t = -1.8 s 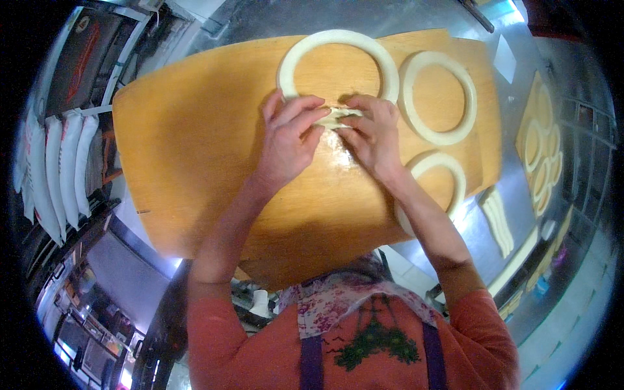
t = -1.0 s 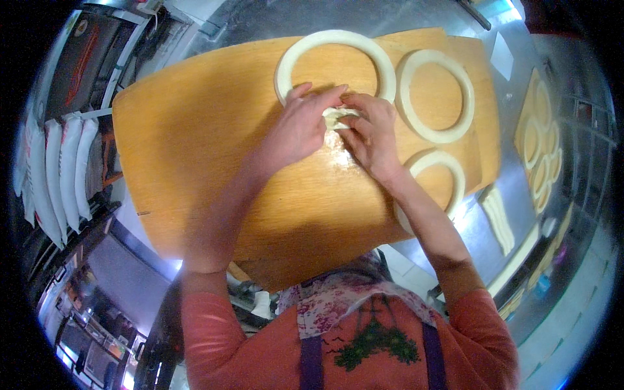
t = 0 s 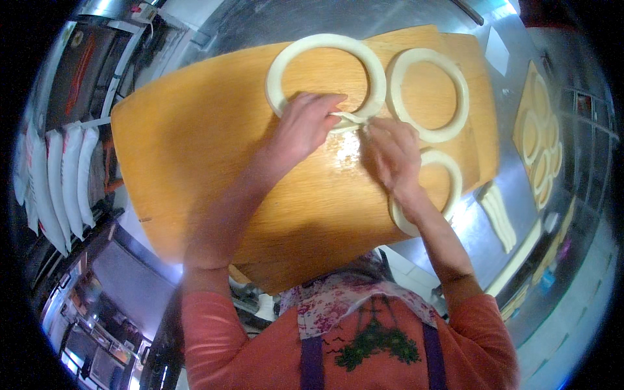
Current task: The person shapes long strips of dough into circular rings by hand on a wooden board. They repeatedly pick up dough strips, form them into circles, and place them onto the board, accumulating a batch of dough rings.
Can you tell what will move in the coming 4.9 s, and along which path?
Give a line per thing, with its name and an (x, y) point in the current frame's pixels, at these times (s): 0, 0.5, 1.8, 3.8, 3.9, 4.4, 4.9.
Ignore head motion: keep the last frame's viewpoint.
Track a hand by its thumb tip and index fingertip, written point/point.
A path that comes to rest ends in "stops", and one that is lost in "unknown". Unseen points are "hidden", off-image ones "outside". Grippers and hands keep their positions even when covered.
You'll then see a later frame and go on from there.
pale dough ring: (326, 82) (327, 86) (328, 107) (331, 97) (329, 97) stops
left hand: (335, 120)/(341, 95) (321, 152)/(323, 115) (322, 66)/(320, 47) (323, 60)/(319, 31) (313, 63)/(307, 35) (330, 125)/(329, 103) (324, 160)/(334, 135)
right hand: (373, 145)/(370, 128) (375, 75)/(382, 55) (338, 64)/(338, 51) (367, 77)/(372, 55) (370, 89)/(377, 53) (362, 69)/(372, 41) (366, 104)/(379, 58)

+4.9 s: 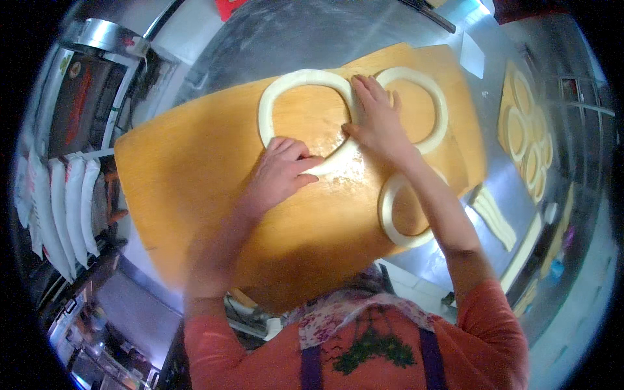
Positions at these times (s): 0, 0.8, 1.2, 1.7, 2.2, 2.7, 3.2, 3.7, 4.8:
pale dough ring: (308, 123) (292, 108) stops
pale length of dough: (491, 219) (499, 237) (496, 242) (489, 245) (489, 243) (473, 267) (312, 210) (306, 228) (313, 240)
left hand: (312, 183)/(319, 160) (479, 234)/(493, 217) (464, 239)/(477, 222) (456, 227)/(467, 208) (449, 231)/(453, 218) (434, 255)/(435, 243) (275, 228)/(254, 218) (280, 217)/(258, 200) (306, 253)/(312, 240)
right hand: (346, 127)/(354, 82) (487, 239)/(497, 228) (475, 246)/(489, 236) (489, 249)/(498, 236) (493, 246)/(497, 236) (494, 255)/(497, 251) (356, 220)/(366, 212) (342, 207)/(354, 200) (330, 252)/(324, 237)

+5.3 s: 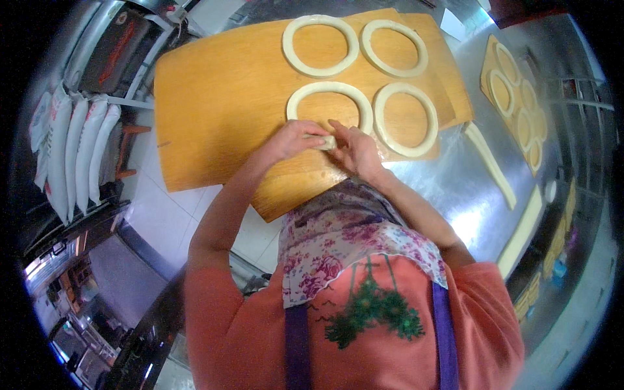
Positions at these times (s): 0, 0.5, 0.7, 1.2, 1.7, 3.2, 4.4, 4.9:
left hand: (322, 142)/(327, 137) (334, 159)/(332, 148) (335, 155)/(334, 148) (341, 155)/(335, 143) (325, 153)/(325, 143) (326, 148)/(326, 138) (330, 148)/(332, 135) (330, 150)/(333, 141)
right hand: (333, 153)/(334, 123) (349, 156)/(343, 141) (346, 153)/(343, 137) (347, 145)/(344, 138) (345, 153)/(341, 144) (339, 151)/(339, 140) (345, 149)/(345, 135) (344, 150)/(342, 142)

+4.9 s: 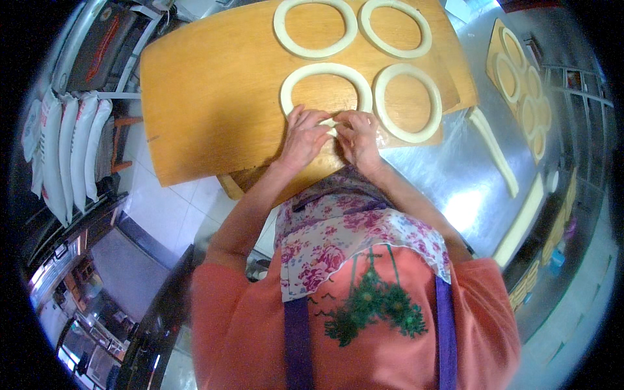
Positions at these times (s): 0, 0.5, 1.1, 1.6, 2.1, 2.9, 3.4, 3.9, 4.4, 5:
pale length of dough: (327, 97) (327, 99) (326, 100) (323, 102) (317, 107) (318, 109) (312, 115) (312, 120) stops
left hand: (327, 136)/(330, 127) (313, 133)/(317, 120) (315, 131)/(330, 102) (314, 130)/(325, 108) (324, 142)/(329, 131) (284, 100)/(276, 85) (267, 132)/(271, 124) (312, 89)/(307, 78) (312, 91)/(309, 82) (305, 94)/(309, 81)
right hand: (342, 137)/(339, 127) (332, 142)/(335, 132) (335, 140)/(336, 131) (326, 142)/(325, 129) (358, 155)/(356, 143) (348, 94)/(352, 81) (364, 142)/(358, 131) (323, 91)/(326, 79) (322, 92)/(324, 81) (315, 92)/(320, 82)

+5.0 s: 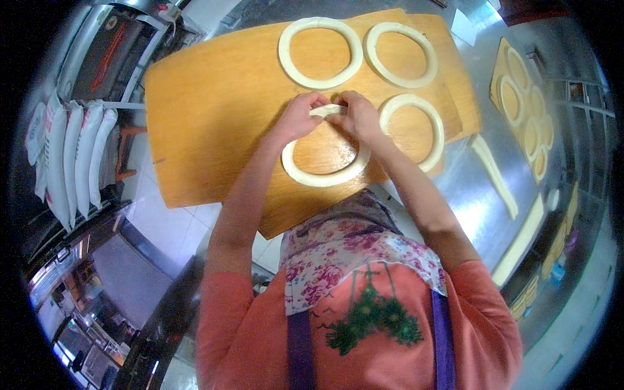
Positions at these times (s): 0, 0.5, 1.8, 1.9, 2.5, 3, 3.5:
left hand: (323, 118)/(326, 104) (324, 121)/(330, 98) (311, 121)/(305, 98) (312, 118)/(307, 97) (322, 112)/(322, 94) (313, 119)/(316, 93) (303, 135)/(308, 112)
right hand: (333, 116)/(337, 106) (337, 114)/(338, 103) (351, 174)/(350, 153) (349, 143)/(355, 122) (337, 111)/(341, 98) (334, 106)/(342, 96) (362, 139)/(362, 112)

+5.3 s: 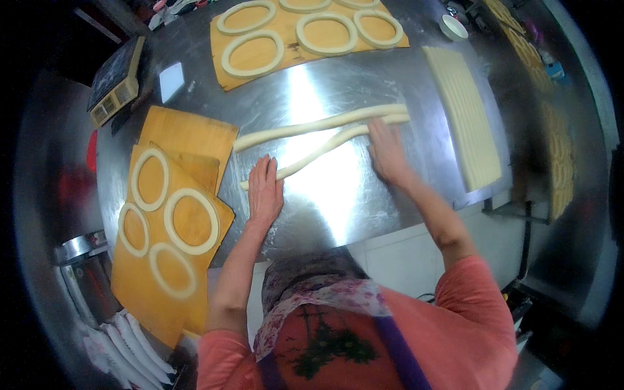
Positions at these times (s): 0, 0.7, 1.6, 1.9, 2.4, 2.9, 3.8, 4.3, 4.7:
pale length of dough: (325, 148) (336, 153) (97, 272) (105, 267) (108, 264) (113, 278) stops
left hand: (280, 181)/(275, 161) (285, 178)/(284, 169) (125, 281)/(121, 279) (129, 273)/(124, 272) (124, 263)/(118, 259) (141, 294)/(140, 286) (139, 277)/(138, 271) (147, 272)/(143, 269) (148, 275)/(141, 270)
right hand: (372, 147)/(373, 124) (405, 154)/(404, 148) (133, 247)/(134, 239) (139, 250)/(138, 242) (127, 242)/(126, 232) (148, 261)/(145, 263) (142, 276)/(131, 267) (143, 267)/(136, 263) (142, 266)/(139, 261)

